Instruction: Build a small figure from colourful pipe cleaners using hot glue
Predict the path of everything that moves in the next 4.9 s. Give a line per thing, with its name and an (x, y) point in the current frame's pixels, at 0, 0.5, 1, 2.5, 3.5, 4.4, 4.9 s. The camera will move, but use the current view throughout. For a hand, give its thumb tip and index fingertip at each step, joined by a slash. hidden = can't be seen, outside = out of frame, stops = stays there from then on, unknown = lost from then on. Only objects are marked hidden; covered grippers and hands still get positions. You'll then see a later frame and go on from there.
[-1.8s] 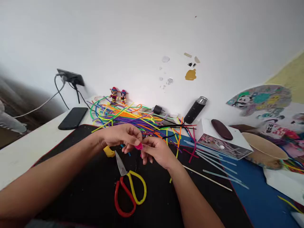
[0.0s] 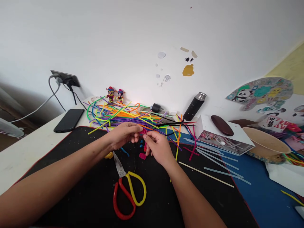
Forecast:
small magenta pipe-cleaner piece: (143, 132) (143, 134) (141, 140) (143, 134) stops
left hand: (146, 130)/(139, 133) (146, 133)/(137, 136) (143, 138)/(137, 141) (146, 134)/(141, 136) (146, 133)/(136, 137) stops
right hand: (142, 135)/(141, 139) (142, 137)/(140, 143) (137, 139)/(141, 145) (146, 131)/(145, 138) (145, 131)/(146, 132) stops

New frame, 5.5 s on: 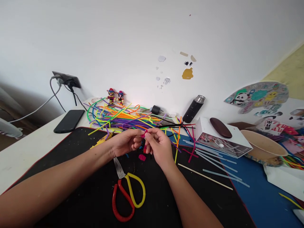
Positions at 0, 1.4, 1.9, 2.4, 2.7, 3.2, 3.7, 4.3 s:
left hand: (146, 133)/(138, 136) (147, 127)/(144, 138) (153, 136)/(146, 140) (152, 137)/(146, 142) (155, 139)/(147, 142) (153, 139)/(144, 142) (154, 135)/(146, 142) (155, 140)/(146, 143)
right hand: (145, 132)/(146, 133) (152, 128)/(155, 136) (150, 128)/(154, 138) (150, 128)/(153, 137) (150, 129)/(152, 137) (148, 130)/(151, 138) (149, 129)/(153, 137) (150, 129)/(153, 138)

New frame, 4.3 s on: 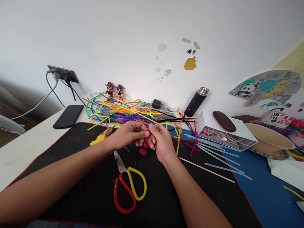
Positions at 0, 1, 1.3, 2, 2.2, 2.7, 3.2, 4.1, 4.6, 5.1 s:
left hand: (155, 135)/(146, 138) (151, 127)/(144, 133) (148, 125)/(141, 131) (150, 125)/(143, 130) (150, 124)/(144, 129) (147, 122)/(140, 129) (148, 126)/(141, 131) (148, 130)/(141, 136) (148, 131)/(141, 136) (147, 124)/(139, 133)
right hand: (149, 123)/(153, 132) (149, 124)/(149, 128) (147, 125)/(149, 129) (145, 126)/(147, 129) (146, 126)/(147, 130) (145, 126)/(145, 128) (142, 131)/(143, 128) (142, 132)/(143, 133) (143, 133)/(144, 134) (148, 124)/(147, 129)

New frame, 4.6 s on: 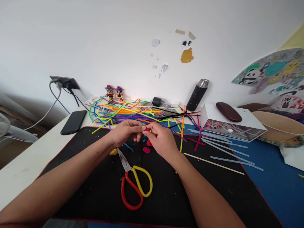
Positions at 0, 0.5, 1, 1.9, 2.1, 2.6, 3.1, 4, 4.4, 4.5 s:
left hand: (149, 129)/(142, 134) (147, 122)/(140, 131) (150, 131)/(150, 121) (147, 128)/(150, 126) (147, 128)/(150, 126) (147, 129)/(148, 127) (147, 128)/(147, 125) (149, 125)/(147, 133) stops
right hand: (144, 131)/(145, 132) (148, 122)/(148, 127) (150, 121)/(152, 128) (148, 122)/(151, 129) (148, 122)/(151, 129) (148, 122)/(150, 130) (149, 122)/(151, 130) (149, 122)/(150, 126) stops

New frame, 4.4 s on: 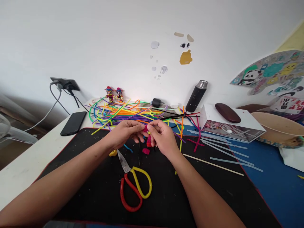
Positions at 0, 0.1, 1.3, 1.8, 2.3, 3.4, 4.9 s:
left hand: (148, 127)/(147, 132) (147, 127)/(147, 132) (148, 128)/(146, 132) (147, 128)/(146, 132) (147, 129)/(146, 130) (148, 128)/(148, 131) (146, 127)/(139, 133)

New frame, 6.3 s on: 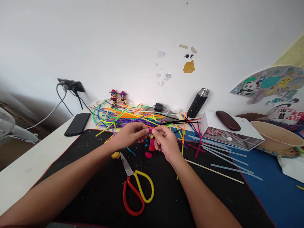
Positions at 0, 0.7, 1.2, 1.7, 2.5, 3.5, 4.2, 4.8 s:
right hand: (152, 129)/(154, 132) (157, 125)/(154, 129) (153, 128)/(152, 131) (151, 129)/(152, 131) (151, 130)/(152, 134) (149, 132)/(151, 137) (152, 129)/(154, 135) (149, 131)/(152, 136)

